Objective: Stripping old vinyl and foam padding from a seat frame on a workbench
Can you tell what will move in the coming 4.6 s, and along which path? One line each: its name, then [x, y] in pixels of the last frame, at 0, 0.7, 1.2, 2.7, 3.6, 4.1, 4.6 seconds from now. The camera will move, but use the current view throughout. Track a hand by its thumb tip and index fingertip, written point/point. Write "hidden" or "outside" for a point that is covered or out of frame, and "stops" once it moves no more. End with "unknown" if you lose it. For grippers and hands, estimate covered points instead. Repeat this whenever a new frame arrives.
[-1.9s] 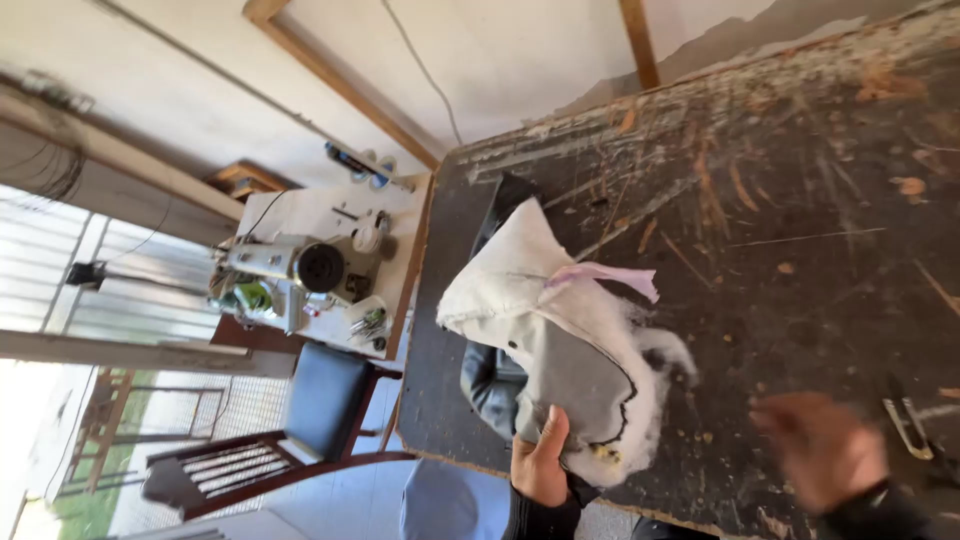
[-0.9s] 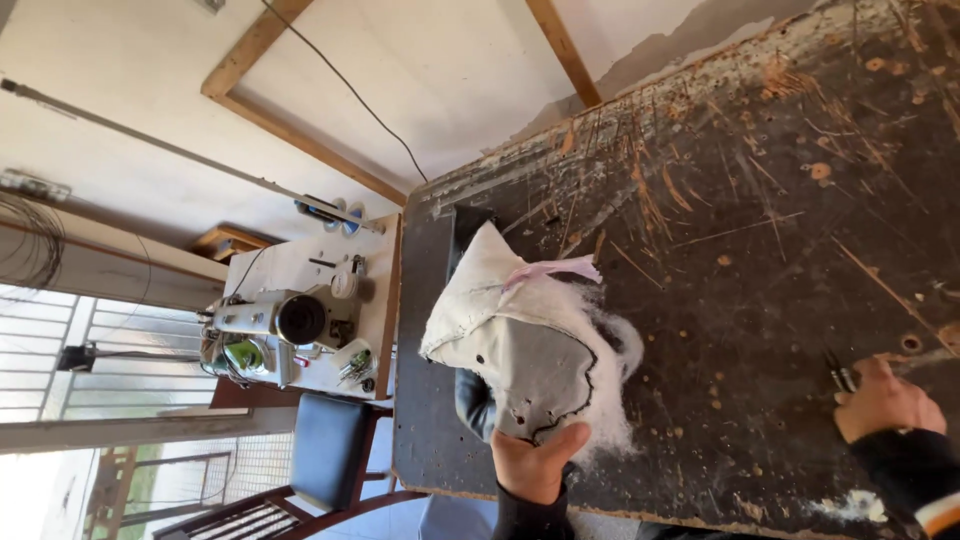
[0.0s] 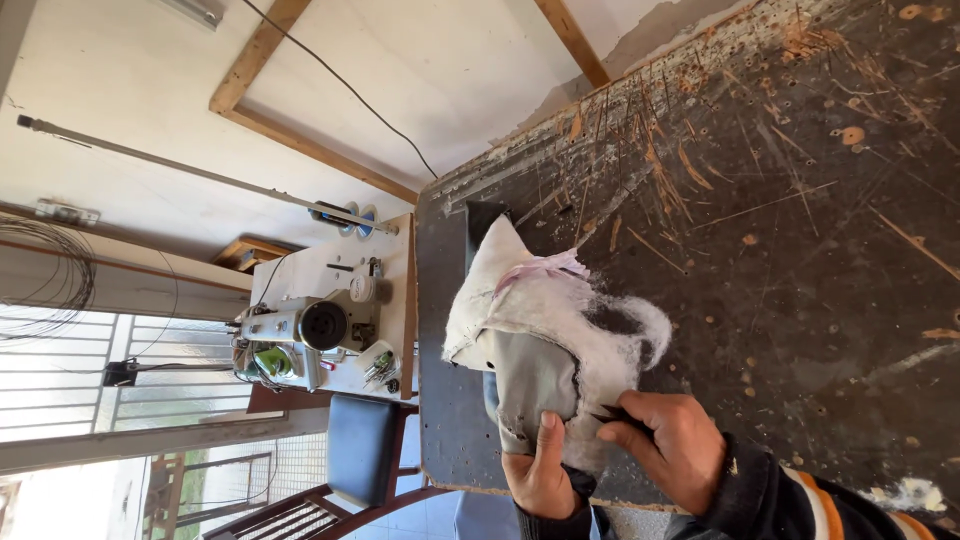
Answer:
black vinyl seat cover with white padding: [533, 342] [535, 344] [534, 345] [541, 345] [570, 349] stops
metal thread snips: [618, 415] [609, 421] [611, 425] [601, 436] [835, 399] [914, 394] [865, 429]
left hand: [549, 416]/[527, 387] [539, 429]/[520, 393] [542, 432]/[521, 396] [577, 423]/[521, 389] [709, 457]/[701, 459] [653, 421]/[648, 426] [500, 380]/[513, 359]
right hand: [600, 426]/[637, 441] [584, 435]/[632, 438] [583, 437]/[632, 444] [592, 445]/[615, 440] [828, 407]/[840, 391] [904, 403]/[930, 408] [841, 425]/[864, 425]

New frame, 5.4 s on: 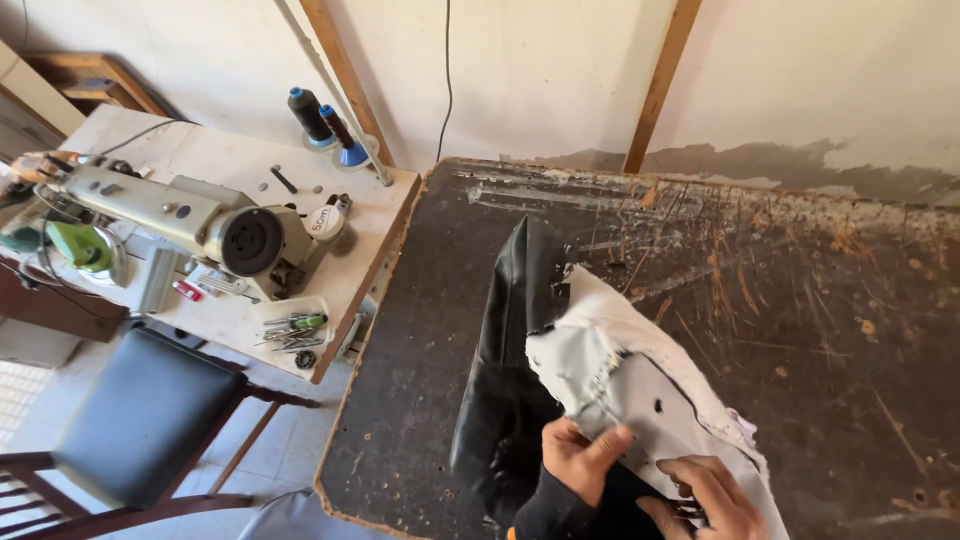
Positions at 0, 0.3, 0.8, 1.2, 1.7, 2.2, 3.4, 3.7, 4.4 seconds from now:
black vinyl seat cover with white padding: [585, 382] [567, 372] [551, 372] [547, 361] [536, 362] [537, 372] [536, 373] [529, 368] [533, 363]
metal thread snips: [687, 510] [728, 451] [690, 388] [727, 391] [700, 394] [691, 397] [671, 416] [660, 411] [665, 424]
left hand: [628, 427]/[614, 437] [664, 445]/[650, 453] [614, 372]/[610, 359] [661, 373]/[658, 358] [656, 384]/[661, 377] [659, 388]/[665, 387] [648, 398]/[661, 391] [633, 398]/[651, 381] [640, 394]/[638, 381]
right hand: [646, 484]/[659, 466] [676, 427]/[691, 398] [660, 390]/[668, 379] [708, 395]/[717, 391] [674, 397]/[699, 389] [673, 400]/[688, 384] [662, 424]/[677, 405] [655, 421]/[667, 412] [654, 429]/[660, 403]

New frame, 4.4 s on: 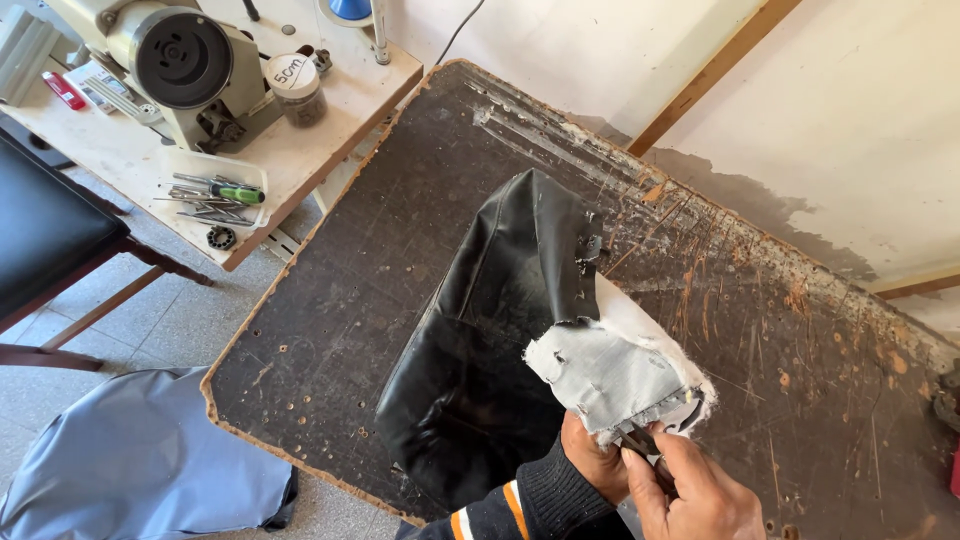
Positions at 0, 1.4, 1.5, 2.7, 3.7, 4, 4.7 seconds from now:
black vinyl seat cover with white padding: [533, 348] [533, 352] [533, 350] [552, 357] [648, 383] [628, 439] [611, 433]
metal thread snips: [648, 451] [693, 437] [692, 435] [681, 513] [763, 477] [735, 439] [724, 464]
left hand: [652, 424]/[649, 406] [656, 435]/[651, 405] [656, 436]/[650, 408] [655, 470]/[657, 411] [671, 450]/[651, 435] [679, 500]/[629, 474] [641, 500]/[635, 494]
right hand: [635, 453]/[649, 428] [680, 439]/[696, 430] [680, 439]/[696, 429] [668, 478]/[682, 508] [760, 485]/[759, 465] [737, 449]/[736, 434] [700, 474]/[690, 438]

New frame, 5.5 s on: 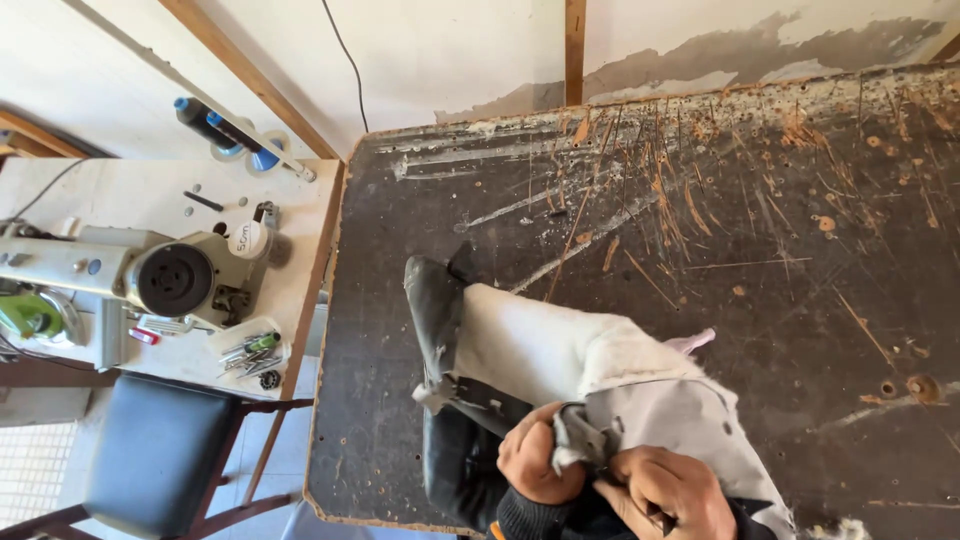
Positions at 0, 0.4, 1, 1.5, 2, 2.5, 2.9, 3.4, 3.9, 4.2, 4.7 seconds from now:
black vinyl seat cover with white padding: [555, 390] [534, 406] [515, 404] [518, 398] [511, 405] [488, 409] [485, 403] [512, 397] [519, 399] [507, 396] [500, 399]
metal thread snips: [657, 516] [623, 457] [602, 479] [606, 476] [620, 437] [571, 462] [562, 467] [585, 504] [585, 498] [568, 478] [564, 455]
left hand: [567, 421]/[564, 437] [527, 490]/[517, 506] [555, 464]/[523, 473] [526, 471]/[531, 470] [497, 473]/[506, 479] [478, 484]/[487, 496] [480, 492]/[488, 498] [529, 511]/[520, 533] [507, 522]/[513, 517] [506, 521]/[514, 527] [530, 525]/[511, 506]
right hand: [598, 483]/[648, 502] [589, 436]/[602, 436] [574, 448]/[584, 445] [575, 432]/[584, 440] [584, 424]/[625, 447] [542, 481]/[541, 469] [531, 442]/[554, 456] [560, 484]/[564, 489] [562, 512]/[569, 496] [545, 489]/[549, 489] [554, 469]/[571, 466]

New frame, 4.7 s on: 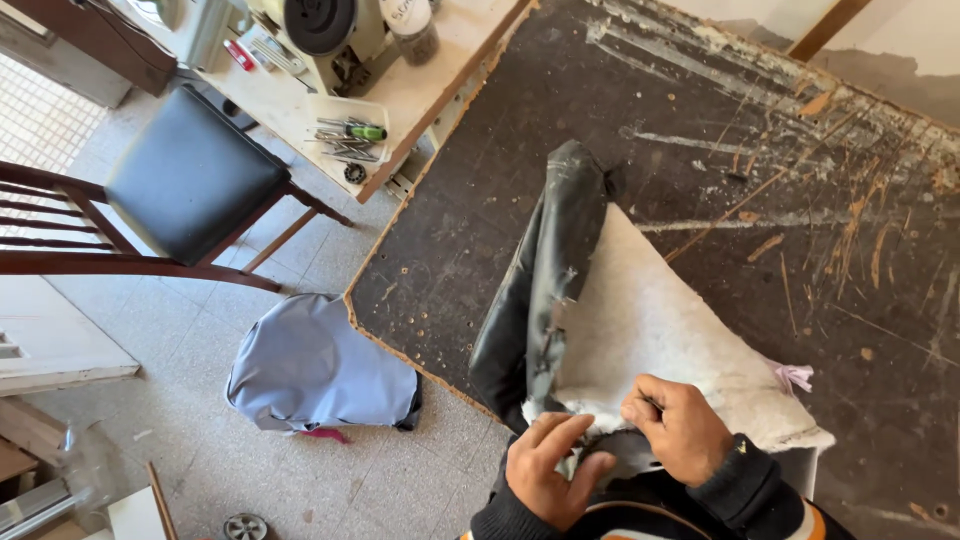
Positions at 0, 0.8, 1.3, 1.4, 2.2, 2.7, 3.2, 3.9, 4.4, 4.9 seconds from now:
black vinyl seat cover with white padding: [622, 322] [633, 325] [639, 320] [643, 322] [635, 317] [635, 315] [633, 315] [642, 314] [647, 322] [650, 328]
metal thread snips: [651, 405] [713, 396] [752, 439] [756, 445] [741, 432] [735, 427] [719, 425] [757, 412] [757, 436] [838, 479]
left hand: [608, 449]/[594, 422] [616, 441]/[614, 444] [673, 409]/[677, 420] [682, 410]/[687, 419] [687, 404]/[694, 413] [683, 401]/[689, 413] [688, 401]/[687, 417] [714, 417]/[695, 417] [682, 421]/[657, 433] [607, 378]/[589, 385]
right hand: [629, 411]/[658, 419] [665, 402]/[709, 414] [722, 436]/[721, 433] [737, 438]/[713, 430] [706, 432]/[735, 442] [700, 430]/[727, 438] [687, 434]/[699, 434] [730, 426]/[714, 437] [715, 443]/[709, 462] unknown

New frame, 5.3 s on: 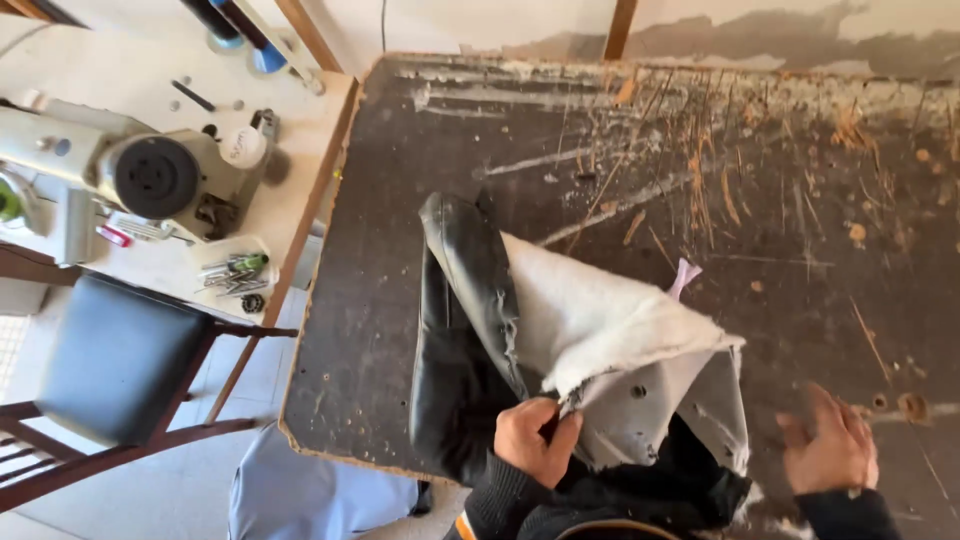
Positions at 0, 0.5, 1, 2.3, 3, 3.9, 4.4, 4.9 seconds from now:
black vinyl seat cover with white padding: [562, 345] [560, 345] [565, 351] [570, 342] [579, 352] [573, 366] [584, 372] [573, 365]
metal thread snips: [776, 431] [849, 433] stops
left hand: [573, 408]/[542, 433] [563, 415]/[555, 420] [575, 403]/[572, 394] [611, 393]/[599, 416] [588, 437]/[586, 410] [517, 386]/[511, 381] [475, 341]/[474, 327] [552, 425]/[537, 419]
right hand: [780, 412]/[802, 389] [602, 391]/[604, 403] [594, 404]/[604, 389] [613, 430]/[619, 383] [655, 418]/[617, 389] [712, 363]/[718, 357] [772, 327]/[778, 349] [722, 415]/[701, 403]

